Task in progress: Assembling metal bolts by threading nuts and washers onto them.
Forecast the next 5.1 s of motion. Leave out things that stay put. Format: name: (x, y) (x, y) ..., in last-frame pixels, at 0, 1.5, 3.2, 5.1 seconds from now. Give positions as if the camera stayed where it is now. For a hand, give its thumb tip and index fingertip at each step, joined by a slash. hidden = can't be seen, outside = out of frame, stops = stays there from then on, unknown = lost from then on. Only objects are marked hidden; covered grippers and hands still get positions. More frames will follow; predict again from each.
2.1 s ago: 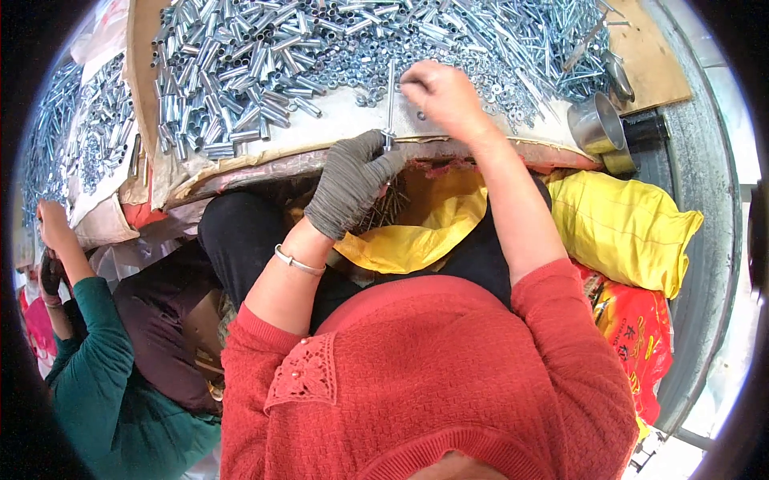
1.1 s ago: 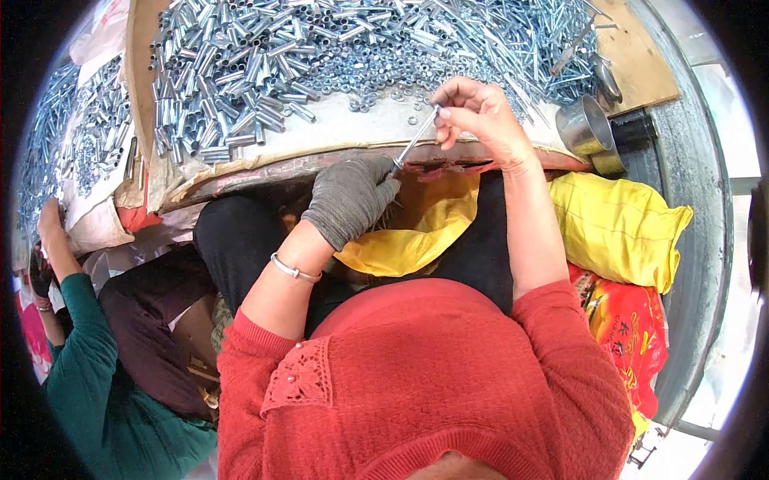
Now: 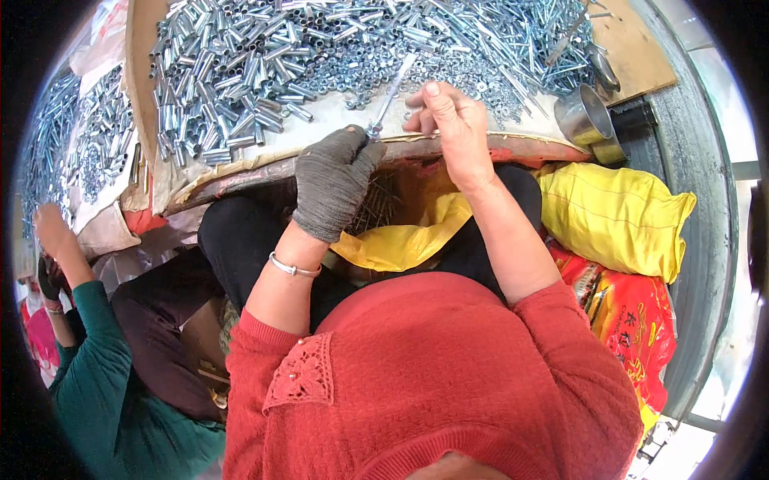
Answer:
long steel bolt with sleeve: hidden hidden (443, 102) (391, 134)
short metal sleeve: hidden (346, 172) (349, 146) hidden
left hand: (377, 147)/(362, 153) (365, 127)/(379, 122) (341, 122)/(374, 117) (375, 161)/(367, 158)
right hand: (422, 87)/(403, 99) (454, 55)/(460, 60) (510, 78)/(493, 83) (413, 125)/(407, 113)

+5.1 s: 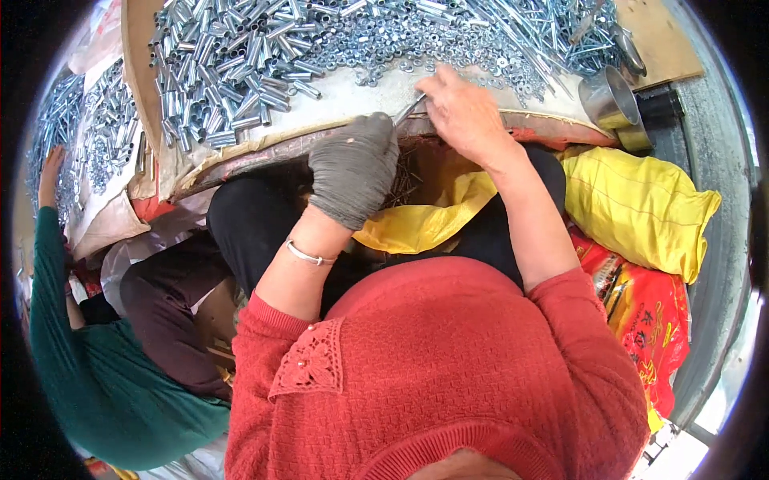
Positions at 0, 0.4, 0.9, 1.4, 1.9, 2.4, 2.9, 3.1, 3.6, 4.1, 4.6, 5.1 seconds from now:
long steel bolt with sleeve: (408, 110) (351, 100) (364, 91) (377, 82) (381, 80) (408, 101) (453, 136) (453, 132) (428, 106) (438, 121) (449, 116) (318, 47)
small steel nut: hidden hidden hidden hidden hidden hidden (485, 113) (485, 112) (415, 136) (420, 148) (417, 140) (325, 84)
left hand: (391, 139)/(383, 136) (349, 96)/(359, 95) (383, 106)/(396, 119) (389, 113)/(402, 119) (403, 117)/(402, 135) (418, 149)/(411, 153) (421, 172)/(412, 161) (419, 166)/(413, 154) (420, 159)/(411, 159) (421, 166)/(409, 170) (418, 157)/(408, 148) (352, 109)/(345, 109)
right hand: (432, 101)/(425, 89) (388, 137)/(398, 124) (324, 151)/(348, 99) (476, 84)/(484, 83) (475, 80)/(482, 75) (473, 88)/(486, 86) (489, 106)/(483, 108) (491, 110)/(479, 105) (482, 68)/(489, 58) (467, 90)/(468, 82) (458, 129)/(448, 100) (423, 115)/(377, 102)

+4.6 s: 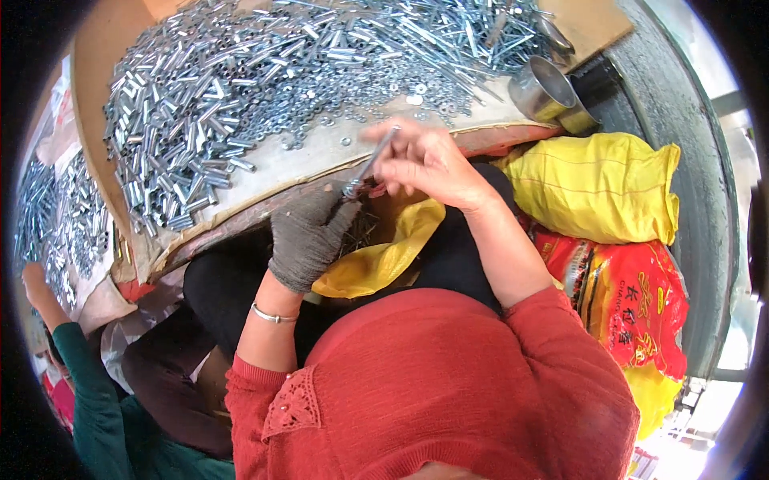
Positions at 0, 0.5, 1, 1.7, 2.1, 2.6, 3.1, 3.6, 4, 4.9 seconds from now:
long steel bolt with sleeve: (373, 160) (245, 122) (358, 151) (390, 203) hidden hidden hidden hidden hidden hidden
long steel bolt with sleeve: hidden hidden hidden hidden hidden hidden hidden hidden (328, 138) (315, 179)
bunch of short metal sleeves: hidden hidden hidden hidden hidden hidden (278, 168) (282, 174) (275, 175) (287, 201)
small steel nut: (351, 188) (258, 155) (341, 176) hidden hidden hidden hidden hidden hidden hidden
left hand: (354, 205)/(345, 198) (286, 173)/(281, 174) (343, 188)/(332, 187) (367, 247)/(361, 248) (322, 175)/(334, 172) (286, 137)/(310, 137) (256, 137)/(269, 134) (266, 139)/(286, 145) (258, 150)/(279, 151) (284, 161)/(302, 157)
right hand: (380, 172)/(366, 146) (330, 176)/(299, 167) (356, 120)/(339, 129) (371, 215)/(385, 219) (357, 61)/(364, 46) (361, 61)/(367, 52) (279, 89)/(291, 79) (335, 29)/(330, 23) (325, 148)/(332, 141) (361, 194)/(365, 203)

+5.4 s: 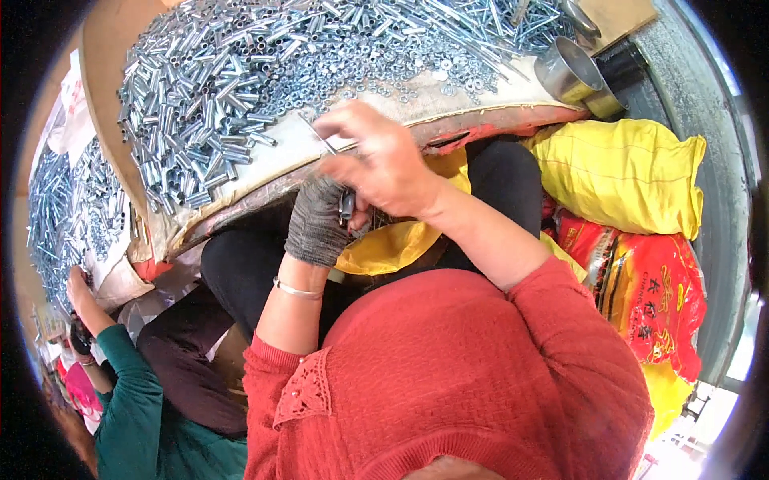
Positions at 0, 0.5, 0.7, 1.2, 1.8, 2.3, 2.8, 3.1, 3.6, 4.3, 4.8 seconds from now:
long steel bolt with sleeve: (324, 140) (369, 134) (372, 131) (347, 125) (387, 131) (390, 131) (334, 110) (381, 135) (360, 95) (347, 95) (371, 122)
bunch of short metal sleeves: (347, 206) (361, 185) (363, 184) (347, 174) (377, 177) (378, 176) (332, 153) (371, 177) (342, 165) (332, 154) (358, 173)
small steel nut: hidden hidden hidden hidden hidden (408, 100) (340, 141) (374, 164) (353, 147) (342, 132) hidden
left hand: (351, 159)/(366, 168) (388, 182)/(386, 193) (391, 190)/(389, 195) (374, 173)/(369, 190) (387, 183)/(376, 187) (378, 180)/(365, 172) (358, 162)/(352, 169) (373, 186)/(362, 186) (367, 169)/(362, 169) (348, 155)/(337, 158) (357, 173)/(348, 161)
right hand: (324, 154)/(331, 120) (462, 81)/(454, 73) (444, 82)/(439, 76) (453, 80)/(454, 82) (430, 96)/(440, 99) (401, 89)/(392, 103) (349, 89)/(360, 80) (392, 89)/(390, 89) (338, 129)/(327, 135) (395, 58)/(369, 84) (347, 133)/(366, 142)

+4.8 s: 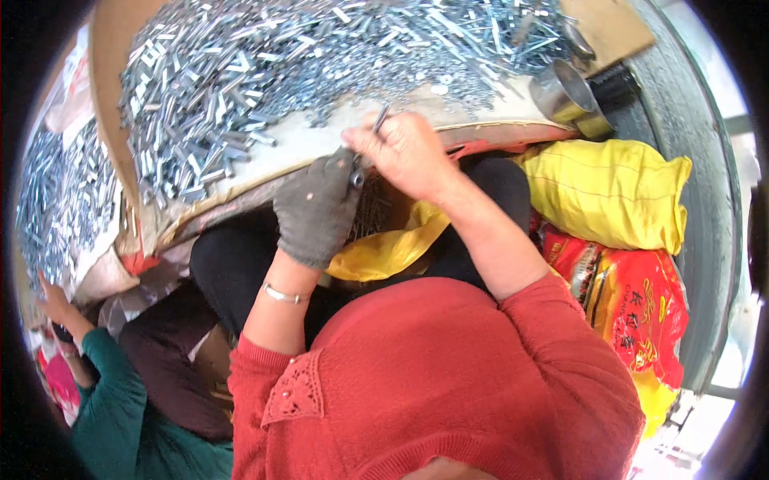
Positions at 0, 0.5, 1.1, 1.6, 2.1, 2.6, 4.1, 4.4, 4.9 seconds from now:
long steel bolt with sleeve: hidden hidden hidden (430, 125) (384, 142) (428, 115) (331, 117) (329, 123) (343, 125)
bunch of short metal sleeves: (357, 179) (333, 189) (340, 185) (352, 163) (321, 190) (336, 172) (350, 198) (345, 199) (355, 200)
left hand: (356, 178)/(349, 166) (336, 156)/(354, 165) (347, 152)/(360, 161) (363, 170)/(354, 170) (339, 167)/(346, 143) (350, 164)/(353, 149) (363, 171)/(373, 165) (357, 167)/(365, 168) (369, 168)/(365, 188)
right hand: (351, 138)/(368, 148) (464, 60)/(470, 65) (477, 58)/(481, 57) (501, 95)/(480, 90) (454, 119)/(431, 123) (509, 86)/(480, 89) (462, 91)/(457, 86) (451, 101)/(457, 98) (437, 107)/(447, 99)

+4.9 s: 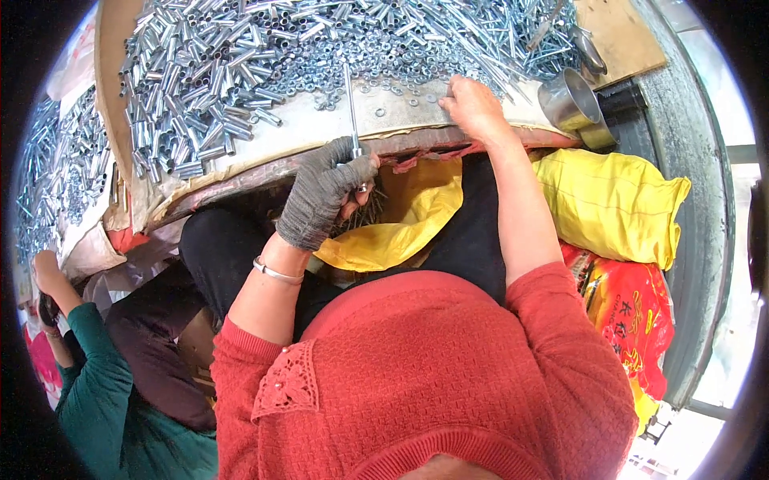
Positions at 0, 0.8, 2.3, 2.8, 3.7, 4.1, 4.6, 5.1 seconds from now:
long steel bolt with sleeve: (352, 110) (406, 136) (372, 118) (395, 119) (394, 118) (396, 115) (405, 135) hidden
bunch of short metal sleeves: (358, 188) hidden hidden hidden hidden hidden hidden (311, 174)
small steel nut: hidden (438, 116) (365, 151) (373, 150) (366, 145) (371, 146) hidden hidden
left hand: (376, 157)/(369, 177) (371, 173)/(362, 165) (374, 169)/(363, 172) (373, 171)/(361, 167) (369, 162)/(357, 158) (375, 166)/(361, 162) (370, 176)/(363, 173) (316, 135)/(329, 126)
right hand: (443, 102)/(454, 96) (445, 106)/(417, 103) (387, 83)/(386, 72) (406, 114)/(420, 79) (410, 92)/(374, 100) (375, 101)/(374, 112) (373, 150)/(390, 164) (464, 38)/(467, 46)

